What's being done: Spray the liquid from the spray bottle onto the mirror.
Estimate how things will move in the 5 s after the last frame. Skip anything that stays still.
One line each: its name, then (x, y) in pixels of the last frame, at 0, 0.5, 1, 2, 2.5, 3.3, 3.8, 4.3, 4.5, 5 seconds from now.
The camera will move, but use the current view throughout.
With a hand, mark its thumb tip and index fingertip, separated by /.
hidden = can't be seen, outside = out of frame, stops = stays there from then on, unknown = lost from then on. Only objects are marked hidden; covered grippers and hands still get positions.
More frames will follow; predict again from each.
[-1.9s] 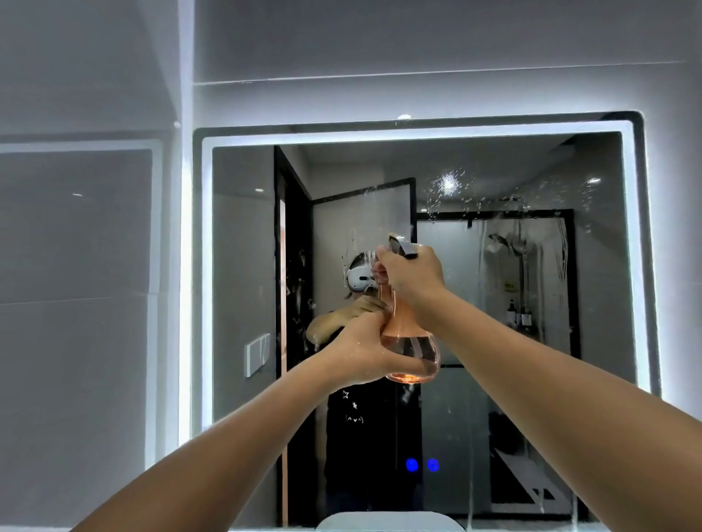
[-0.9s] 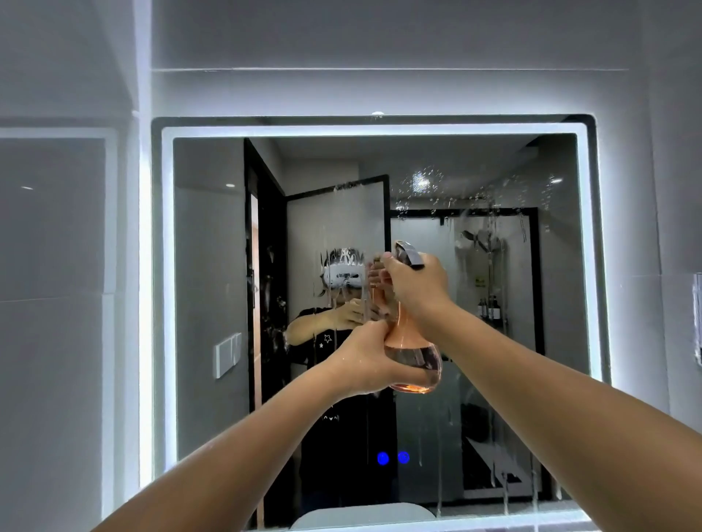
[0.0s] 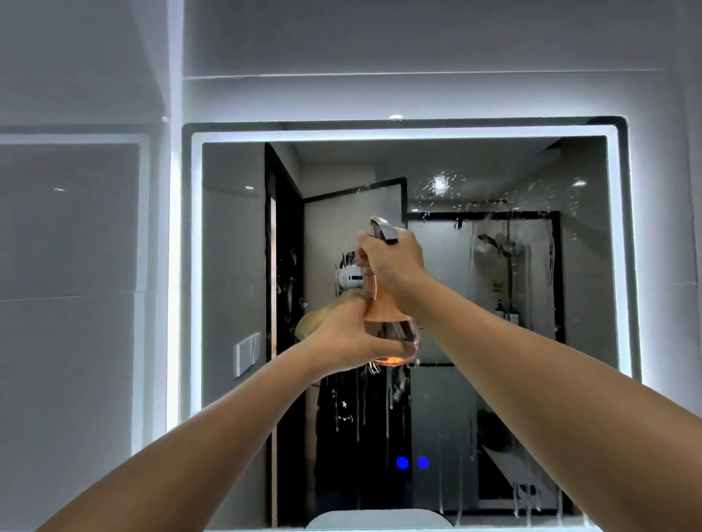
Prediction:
orange translucent spray bottle: (386, 305) (353, 303) (330, 325) (283, 308) (297, 346) (298, 396) (318, 401) (330, 416) (334, 419) (339, 442)
left hand: (414, 357)/(397, 320) (380, 354)/(361, 311) (353, 370)/(340, 329) (308, 350)/(295, 316) (326, 394)/(307, 351) (327, 448)/(312, 404) (344, 450)/(327, 406) (356, 467)/(342, 420) (359, 470)/(345, 421) (364, 490)/(351, 440)
right hand: (361, 236)/(358, 254) (329, 230)/(325, 246) (299, 251)/(301, 268) (252, 219)/(259, 247) (262, 273)/(263, 287) (263, 314)/(267, 331) (286, 311)/(290, 331) (300, 326)/(303, 350) (305, 329)/(306, 351) (305, 353)/(310, 375)

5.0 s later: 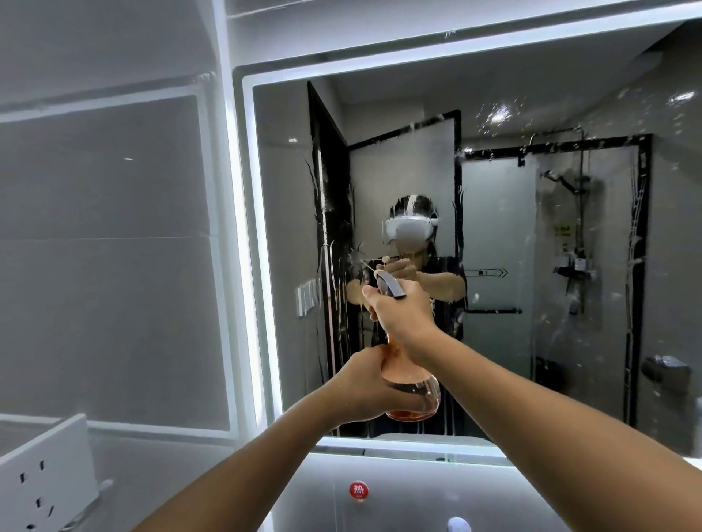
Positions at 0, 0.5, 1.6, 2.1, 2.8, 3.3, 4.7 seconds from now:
orange translucent spray bottle: (403, 362) (402, 374) (438, 396) (468, 400) (495, 412) (515, 427) (498, 437)
left hand: (428, 402)/(413, 362) (429, 417)/(414, 375) (467, 440)/(451, 394) (498, 444)/(479, 397) (530, 461)/(504, 405) (555, 479)/(527, 421) (532, 491)/(510, 433)
right hand: (367, 285)/(373, 304) (371, 296)/(375, 312) (413, 307)/(411, 327) (442, 311)/(439, 321) (465, 322)/(463, 335) (480, 333)/(487, 361) (467, 344)/(466, 364)

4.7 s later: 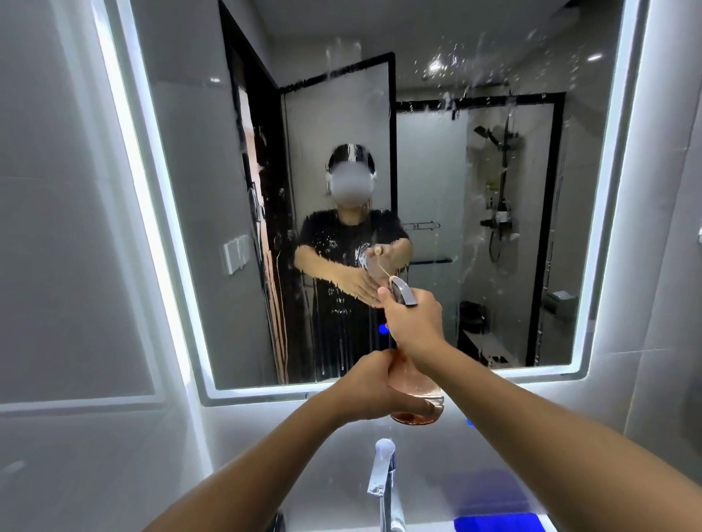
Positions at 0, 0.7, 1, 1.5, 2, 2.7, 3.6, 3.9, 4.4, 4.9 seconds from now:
orange translucent spray bottle: (408, 365) (377, 372) (367, 374) (347, 378) (326, 383) (298, 389) (291, 405) (303, 412) (325, 413) (349, 413)
left hand: (433, 405)/(420, 360) (402, 408)/(385, 365) (394, 410)/(379, 365) (371, 417)/(358, 373) (351, 421)/(336, 376) (322, 424)/(309, 383) (314, 443)/(302, 395) (326, 450)/(316, 402) (345, 453)/(336, 407) (372, 453)/(359, 405)
right hand: (383, 285)/(383, 303) (349, 297)/(349, 311) (335, 297)/(338, 315) (315, 304)/(321, 322) (296, 308)/(301, 320) (260, 314)/(271, 336) (257, 332)/(265, 349) (267, 335)/(273, 356) (293, 335)/(298, 354) (319, 336)/(327, 360)

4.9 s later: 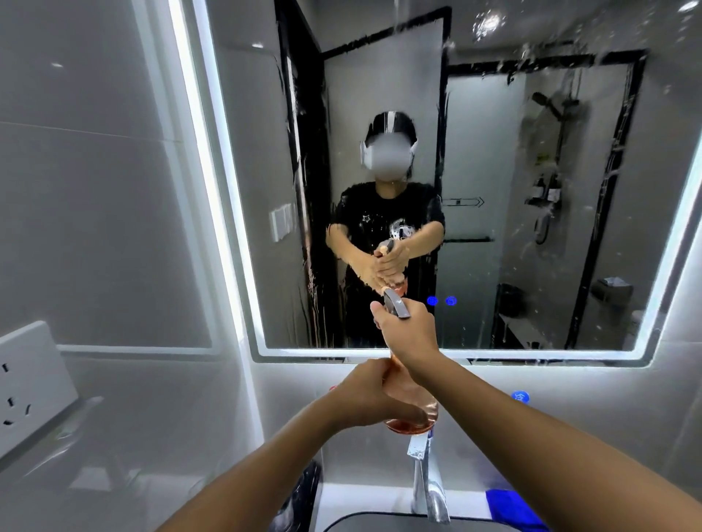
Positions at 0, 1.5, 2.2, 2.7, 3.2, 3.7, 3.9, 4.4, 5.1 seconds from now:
orange translucent spray bottle: (403, 376) (473, 374) (508, 377) (531, 381) (556, 382) (590, 385) (603, 383) (612, 366) (612, 346)
left hand: (427, 416)/(411, 370) (497, 416)/(479, 369) (533, 421)/(512, 373) (556, 423)/(536, 374) (583, 428)/(559, 379) (624, 434)/(592, 381) (637, 431)/(607, 379) (643, 410)/(612, 360) (639, 387)/(609, 342)
right hand: (374, 301)/(381, 325) (450, 297)/(463, 323) (487, 294)/(486, 320) (509, 297)/(518, 325) (536, 298)/(533, 321) (570, 297)/(563, 316) (581, 294)/(577, 312) (586, 277)/(583, 303) (584, 257)/(596, 291)

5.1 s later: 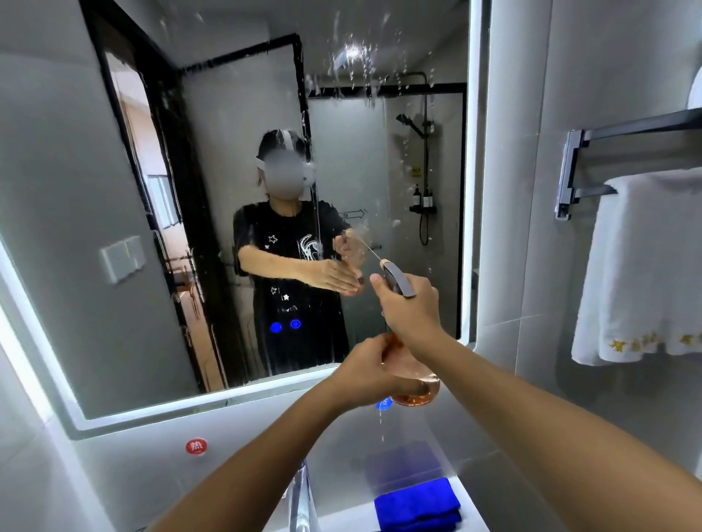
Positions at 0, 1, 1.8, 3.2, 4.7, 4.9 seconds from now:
orange translucent spray bottle: (405, 350) (465, 373) (485, 385) (442, 428) (380, 465) (370, 468)
left hand: (425, 385)/(410, 345) (494, 413)/(471, 360) (518, 426)/(489, 378) (473, 468)/(449, 419) (404, 509)/(391, 461) (396, 514)/(381, 468)
right hand: (376, 271)/(386, 302) (442, 292)/(439, 309) (460, 307)/(458, 319) (409, 349)/(414, 367) (350, 380)/(353, 404) (336, 385)/(339, 403)

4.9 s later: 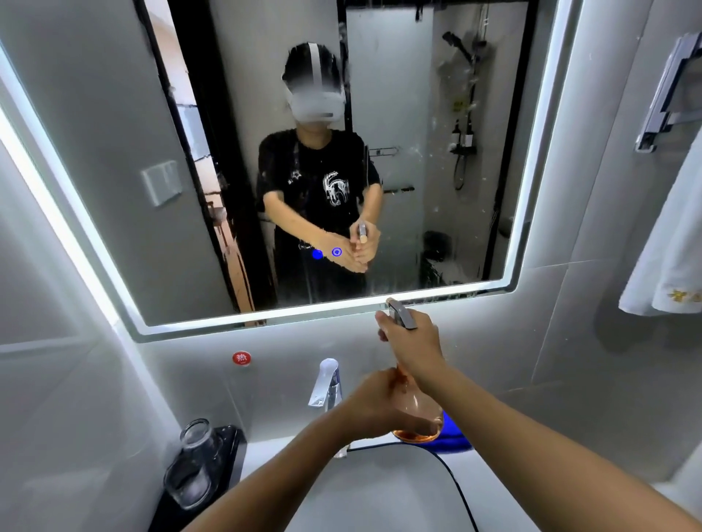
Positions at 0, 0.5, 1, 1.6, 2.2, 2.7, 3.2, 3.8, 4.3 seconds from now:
orange translucent spray bottle: (410, 385) (379, 388) (347, 388) (319, 394) (288, 403) (255, 406) (229, 408) (207, 415) (175, 421)
left hand: (436, 425)/(419, 387) (406, 431)/(390, 391) (368, 426)/(357, 386) (342, 429)/(334, 384) (311, 440)/(303, 394) (275, 438)/(270, 395) (252, 441)/(245, 400) (227, 449)/(223, 404) (200, 450)/(195, 408)
right hand: (381, 310)/(381, 328) (352, 311)/(359, 336) (318, 316)/(321, 329) (291, 323)/(298, 342) (256, 329)/(260, 346) (220, 336)/(229, 353) (194, 343)/(202, 353) (168, 345)/(178, 363) (137, 348)/(146, 373)

